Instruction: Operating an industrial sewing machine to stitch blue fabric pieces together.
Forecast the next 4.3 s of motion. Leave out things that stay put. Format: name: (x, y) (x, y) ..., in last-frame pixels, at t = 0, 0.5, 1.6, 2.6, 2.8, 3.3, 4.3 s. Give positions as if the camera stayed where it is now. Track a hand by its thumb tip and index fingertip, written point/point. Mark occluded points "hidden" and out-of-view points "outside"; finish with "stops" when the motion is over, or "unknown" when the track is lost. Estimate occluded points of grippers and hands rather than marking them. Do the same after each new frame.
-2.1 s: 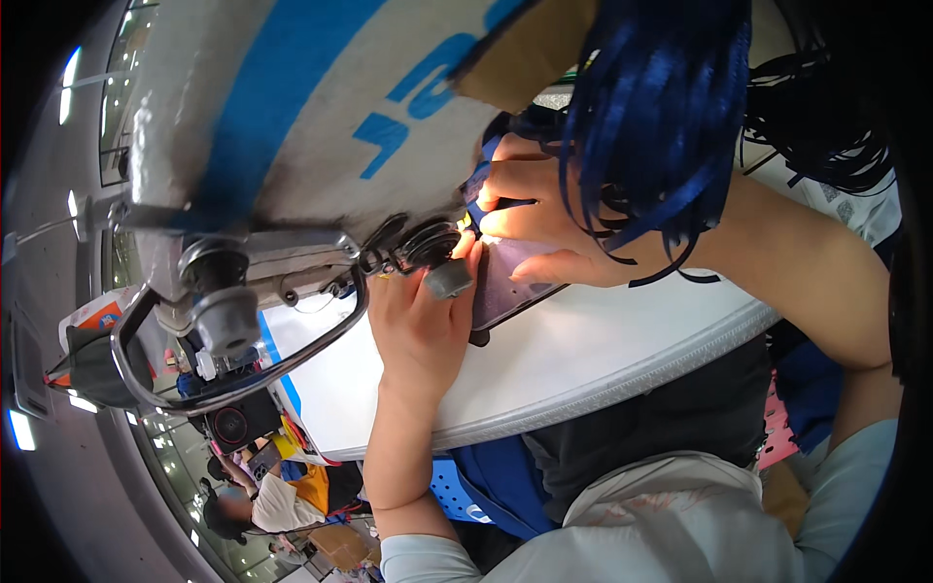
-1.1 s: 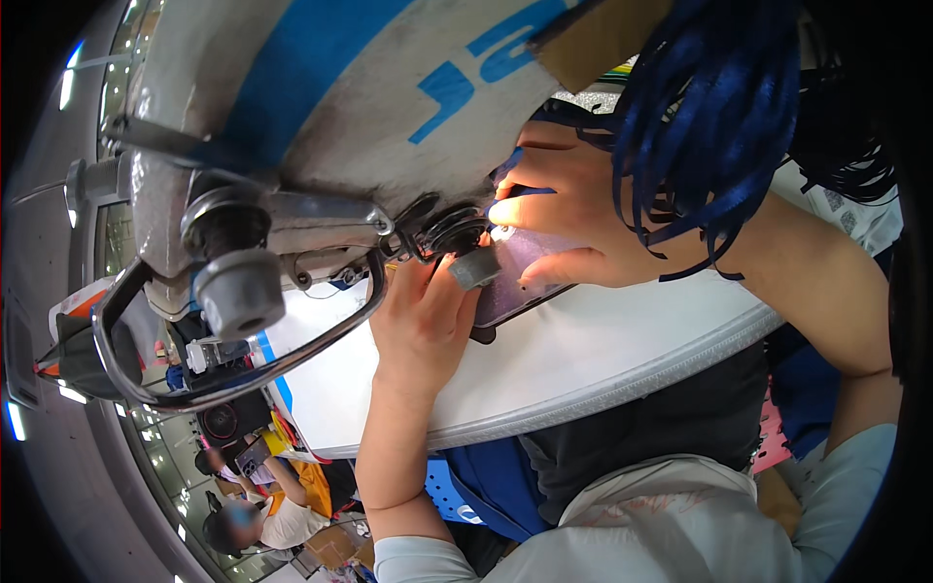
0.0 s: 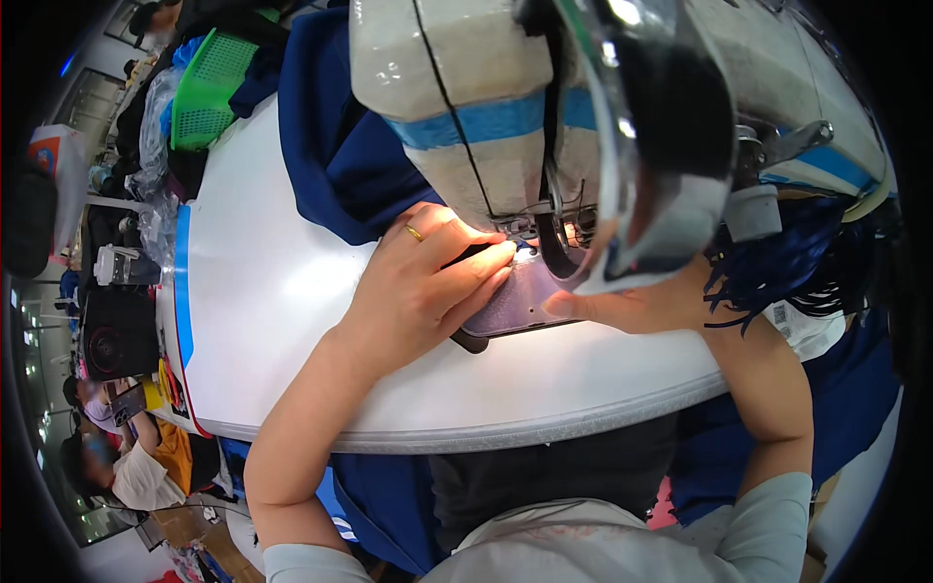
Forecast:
navy blue fabric garment: (344, 146) (371, 130) (330, 139) (527, 199) (532, 201) (522, 196) (515, 196)
left hand: (492, 281)/(505, 256) (494, 281)/(506, 257) (481, 284)/(494, 259) (461, 261)/(476, 249) (463, 260)/(481, 250) (448, 270)/(443, 252) (462, 257)/(477, 247)
right hand: (551, 318)/(586, 266) (549, 313)/(585, 265) (547, 309)/(541, 246) (529, 302)/(527, 241) (522, 303)/(520, 242) (529, 301)/(529, 243) (528, 302)/(515, 232)

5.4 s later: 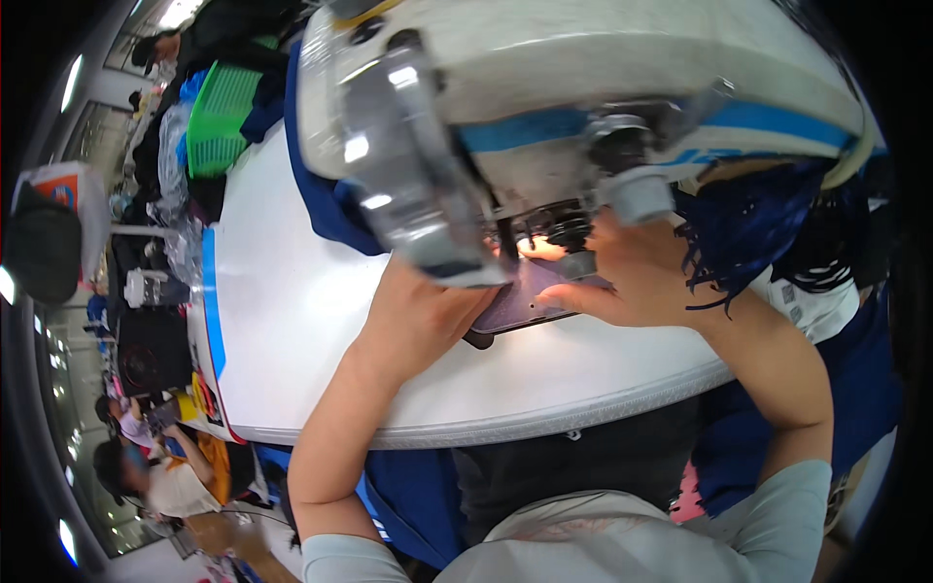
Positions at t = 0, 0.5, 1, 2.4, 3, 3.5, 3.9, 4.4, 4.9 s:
navy blue fabric garment: (329, 197) (369, 152) (380, 140) (369, 146) (364, 145) (362, 146) (387, 162) (386, 162) (379, 152)
left hand: (486, 289)/(496, 266) (503, 284)/(510, 260) (497, 292)/(509, 269) (498, 273)/(502, 252) (497, 269)/(498, 250) (494, 271)/(499, 248) (510, 304)/(510, 293) (507, 295)/(497, 289) (506, 309)/(545, 262)
right hand: (549, 315)/(544, 247) (559, 303)/(568, 250) (576, 302)/(566, 255) (582, 272)/(566, 230) (593, 240)/(582, 232) (584, 247)/(580, 241) (567, 306)/(559, 260) (565, 323)/(549, 272) (560, 328)/(544, 277)

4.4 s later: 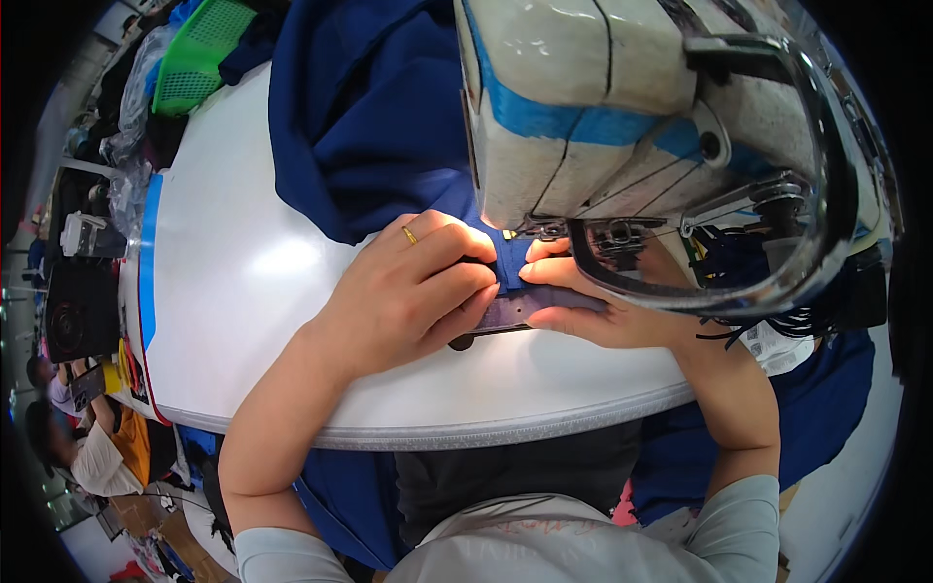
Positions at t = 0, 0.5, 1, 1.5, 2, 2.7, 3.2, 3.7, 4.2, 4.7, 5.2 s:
navy blue fabric garment: (379, 128) (375, 116) (379, 103) (385, 100) (399, 118) (407, 115) (403, 118) (400, 115) (401, 116) (394, 116) (391, 86)
left hand: (482, 294)/(476, 287) (478, 309)/(536, 267) (483, 296)/(485, 241) (484, 277)/(473, 208) (482, 300)/(496, 282) (499, 311)/(501, 295) (501, 320)/(514, 285) (500, 313)/(496, 292) (493, 313)/(512, 283) (512, 309)/(509, 290) (535, 288)/(519, 272)
right hand: (536, 330)/(529, 277) (534, 336)/(524, 282) (540, 339)/(521, 284) (540, 308)/(530, 263) (547, 282)/(549, 270) (556, 276)/(559, 264) (548, 278)/(558, 260) (550, 278)/(556, 267) (555, 287)/(553, 272) (553, 296)/(540, 270) (564, 280)/(555, 249)

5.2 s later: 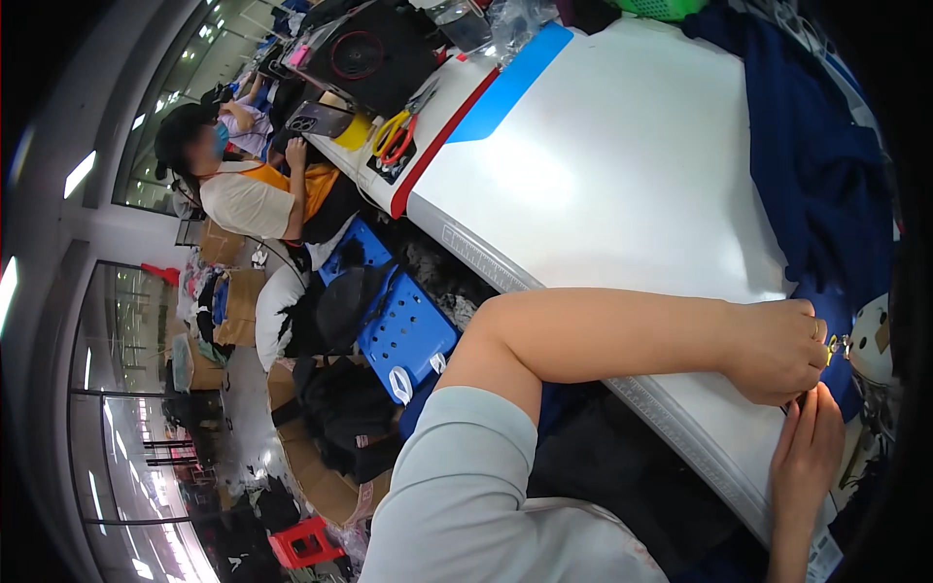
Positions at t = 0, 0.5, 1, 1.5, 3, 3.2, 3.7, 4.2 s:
navy blue fabric garment: (816, 182) (821, 174) (816, 198) (813, 195) (813, 209) stops
left hand: (786, 397)/(787, 378) (788, 397)/(786, 380) (775, 388)/(802, 383) (769, 377)/(799, 361) (782, 383)/(804, 362) (784, 385)/(802, 363) (785, 374)/(786, 364) (785, 373)/(789, 364)
right hand: (800, 409)/(815, 386) (793, 416)/(815, 390) (781, 425)/(805, 385) (768, 418)/(803, 379) (780, 415)/(813, 372) (786, 415)/(812, 377) (814, 391)/(819, 378) (816, 390)/(823, 379)

